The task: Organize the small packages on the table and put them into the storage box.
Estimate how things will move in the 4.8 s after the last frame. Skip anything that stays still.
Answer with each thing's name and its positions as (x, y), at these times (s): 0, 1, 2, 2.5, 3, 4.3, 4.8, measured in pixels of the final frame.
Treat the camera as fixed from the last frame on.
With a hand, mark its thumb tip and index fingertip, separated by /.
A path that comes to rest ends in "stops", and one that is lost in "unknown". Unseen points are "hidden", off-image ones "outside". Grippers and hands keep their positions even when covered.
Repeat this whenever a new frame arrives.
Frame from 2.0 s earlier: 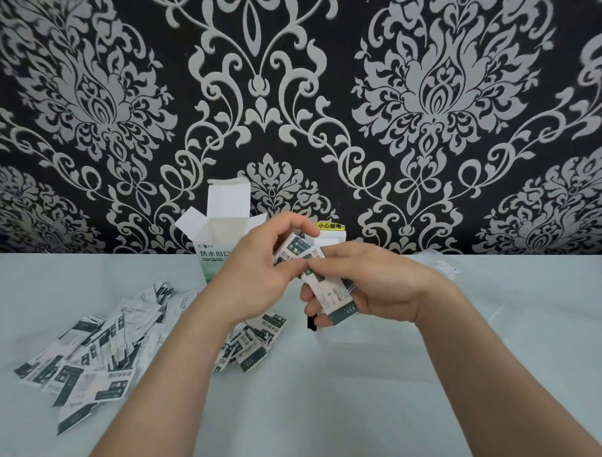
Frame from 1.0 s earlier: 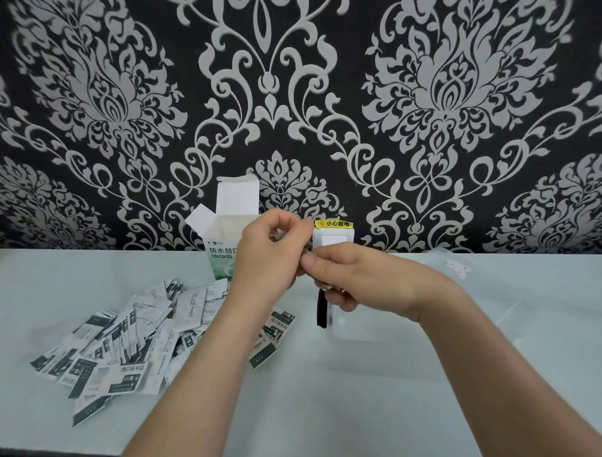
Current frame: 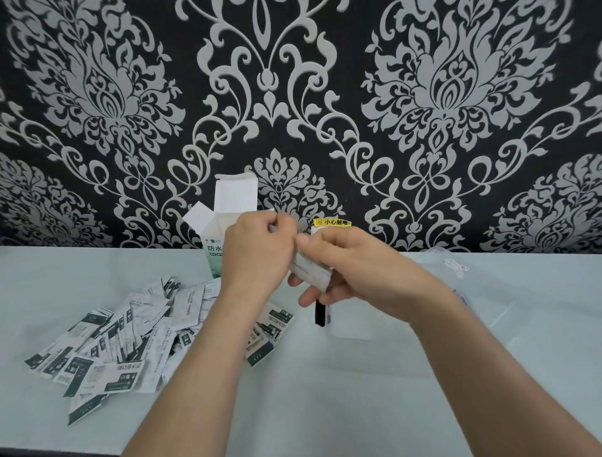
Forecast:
stack of bandage packets: (307, 267) (357, 254) (340, 314) stops
left hand: (284, 213)/(284, 247) (386, 287)/(374, 211) (337, 283)/(340, 266) (236, 249)/(251, 237) (184, 341)/(206, 302) (176, 353)/(155, 316) (157, 302)/(155, 271)
right hand: (295, 239)/(298, 264) (345, 258)/(358, 261) (358, 306)/(356, 302) (324, 219)/(338, 249) (214, 328)/(203, 308) (212, 299)/(210, 306) (200, 287)/(190, 304)

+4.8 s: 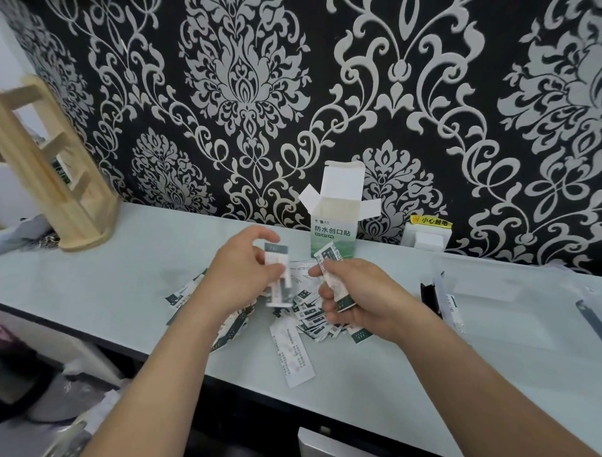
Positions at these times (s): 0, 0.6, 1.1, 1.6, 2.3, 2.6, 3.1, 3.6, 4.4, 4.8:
stack of bandage packets: (334, 275) (333, 264) (340, 273) (338, 267) (325, 261) (339, 267) (322, 289) (305, 299) (281, 324) (314, 312)
left hand: (281, 266)/(281, 239) (278, 280)/(260, 269) (267, 226)/(279, 232) (313, 261)/(306, 257) (314, 252)/(312, 237) (311, 322)/(297, 304) (288, 371)/(308, 363) (254, 336)/(221, 286) (269, 332)/(267, 304) (294, 319)/(313, 281)
right hand: (318, 260)/(305, 274) (326, 268)/(313, 269) (330, 251)/(315, 268) (323, 259)/(314, 271) (316, 242)/(304, 265) (326, 253)/(310, 263) (305, 282)/(298, 293) (289, 289)/(277, 311) (257, 275)/(239, 302) (296, 279)/(274, 280)

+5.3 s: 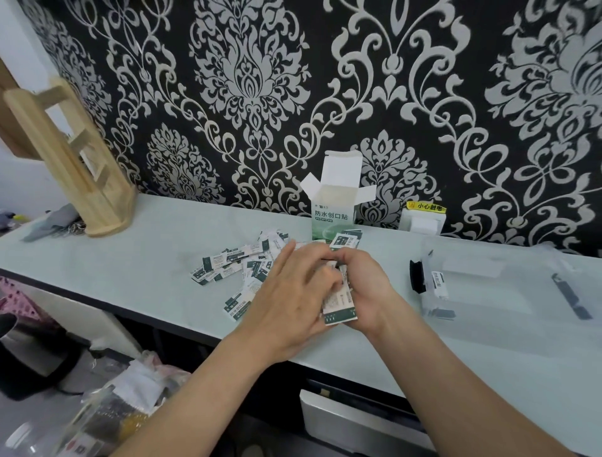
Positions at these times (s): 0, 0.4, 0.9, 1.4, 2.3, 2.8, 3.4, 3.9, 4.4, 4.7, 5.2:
stack of bandage packets: (339, 287) (334, 282) (340, 271) (341, 263) (334, 238) (376, 235) (427, 232) (433, 242) (470, 245) (489, 284) (470, 291)
left hand: (344, 303)/(334, 279) (348, 310)/(335, 259) (365, 300)/(348, 277) (358, 299)/(362, 234) (336, 213)/(341, 230) (374, 216)/(366, 238) (428, 192)/(424, 217) (414, 195)/(404, 217) (466, 191)/(450, 218) (434, 254)/(443, 263) (442, 262)/(444, 273)
right hand: (319, 259)/(307, 254) (315, 260)/(306, 262) (329, 260)/(324, 253) (319, 270)/(312, 252) (326, 256)/(324, 243) (360, 249)/(380, 239) (415, 228)/(411, 222) (405, 229)/(415, 239) (446, 258)/(467, 250) (475, 297)/(496, 288) (447, 289)/(469, 290)

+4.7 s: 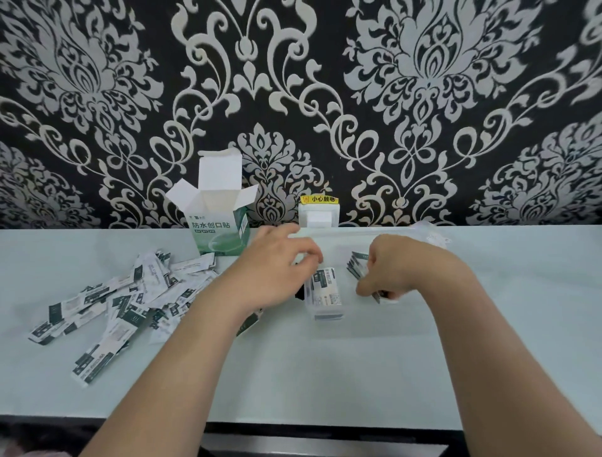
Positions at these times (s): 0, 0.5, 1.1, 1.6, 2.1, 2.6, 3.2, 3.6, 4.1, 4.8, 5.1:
stack of bandage packets: (365, 276) (351, 286) (348, 285) (348, 288) (322, 288) stops
stack of bandage packets: hidden hidden hidden hidden hidden (211, 288) (219, 263) (223, 242) (213, 230) (199, 277) (208, 273)
left hand: (314, 253)/(326, 261) (323, 260)/(330, 270) (326, 260)/(332, 274) (315, 239)/(321, 247) (211, 299)/(205, 262) (214, 301)/(201, 281) (218, 277)/(210, 285) (214, 280)/(207, 287) (172, 234)/(177, 238) (177, 237)/(188, 249) (198, 247)/(204, 233)
right hand: (360, 290)/(376, 276) (335, 286)/(354, 283) (336, 283)/(349, 272) (341, 263)/(352, 271) (222, 255)/(216, 261) (226, 293)/(209, 280) (239, 260)/(224, 255) (254, 247)/(235, 238) (238, 239)/(235, 235) (201, 253)/(217, 259) (226, 238)/(238, 245)

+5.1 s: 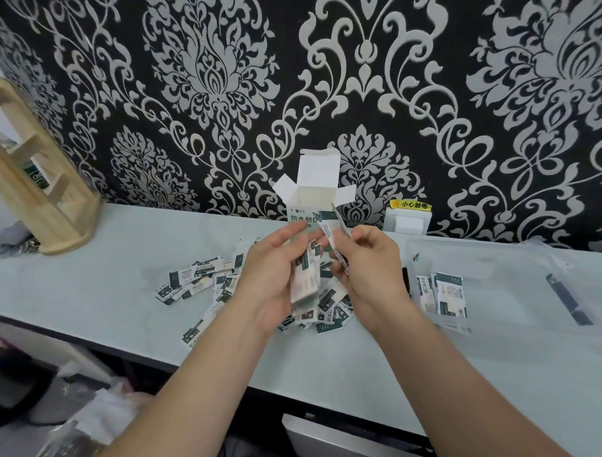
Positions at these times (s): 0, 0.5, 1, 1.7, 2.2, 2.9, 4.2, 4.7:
stack of bandage packets: (314, 264) (317, 254) (319, 254) (313, 259) (311, 256) (311, 268) (414, 236) (436, 267)
left hand: (308, 238)/(312, 226) (285, 236)/(295, 220) (305, 216)/(307, 208) (309, 194)/(327, 206) (302, 182)/(310, 207) (284, 195)/(299, 226) (418, 195)/(414, 188) (426, 247)/(440, 225)
right hand: (333, 233)/(347, 240) (315, 247)/(321, 240) (321, 248)/(338, 253) (306, 252)/(303, 249) (317, 255)/(306, 260) (298, 270)/(319, 268) (410, 260)/(437, 261) (430, 260)/(435, 253)

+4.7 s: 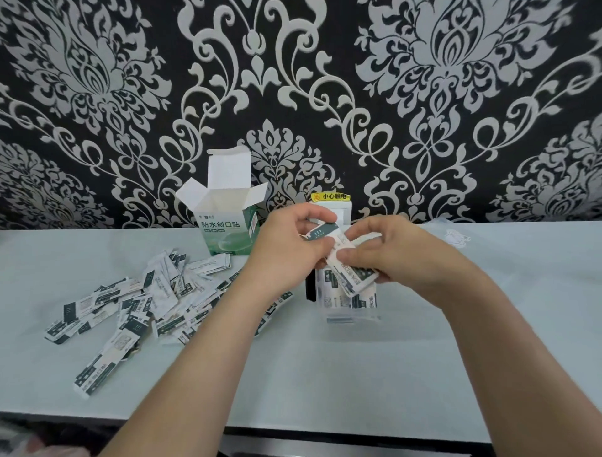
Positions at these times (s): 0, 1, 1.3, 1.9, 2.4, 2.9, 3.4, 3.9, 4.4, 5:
stack of bandage packets: (342, 259) (392, 281) stops
stack of bandage packets: hidden hidden hidden hidden hidden hidden (214, 316) (215, 294) (189, 260) (247, 264)
left hand: (330, 240)/(338, 218) (347, 287)/(364, 281) (348, 285)/(361, 278) (365, 287)/(363, 271) (359, 286)/(357, 277) (268, 240)/(273, 243) (219, 343)/(212, 298) (201, 303)/(188, 308) (164, 240)/(164, 239) (246, 294)/(229, 289)
right hand: (331, 254)/(339, 246) (400, 272)/(401, 267) (396, 273)/(398, 269) (399, 257)/(393, 254) (385, 270)/(382, 270) (315, 210)/(294, 211) (216, 325)/(218, 304) (221, 290)/(208, 276) (206, 259)/(193, 259) (241, 246)/(231, 246)

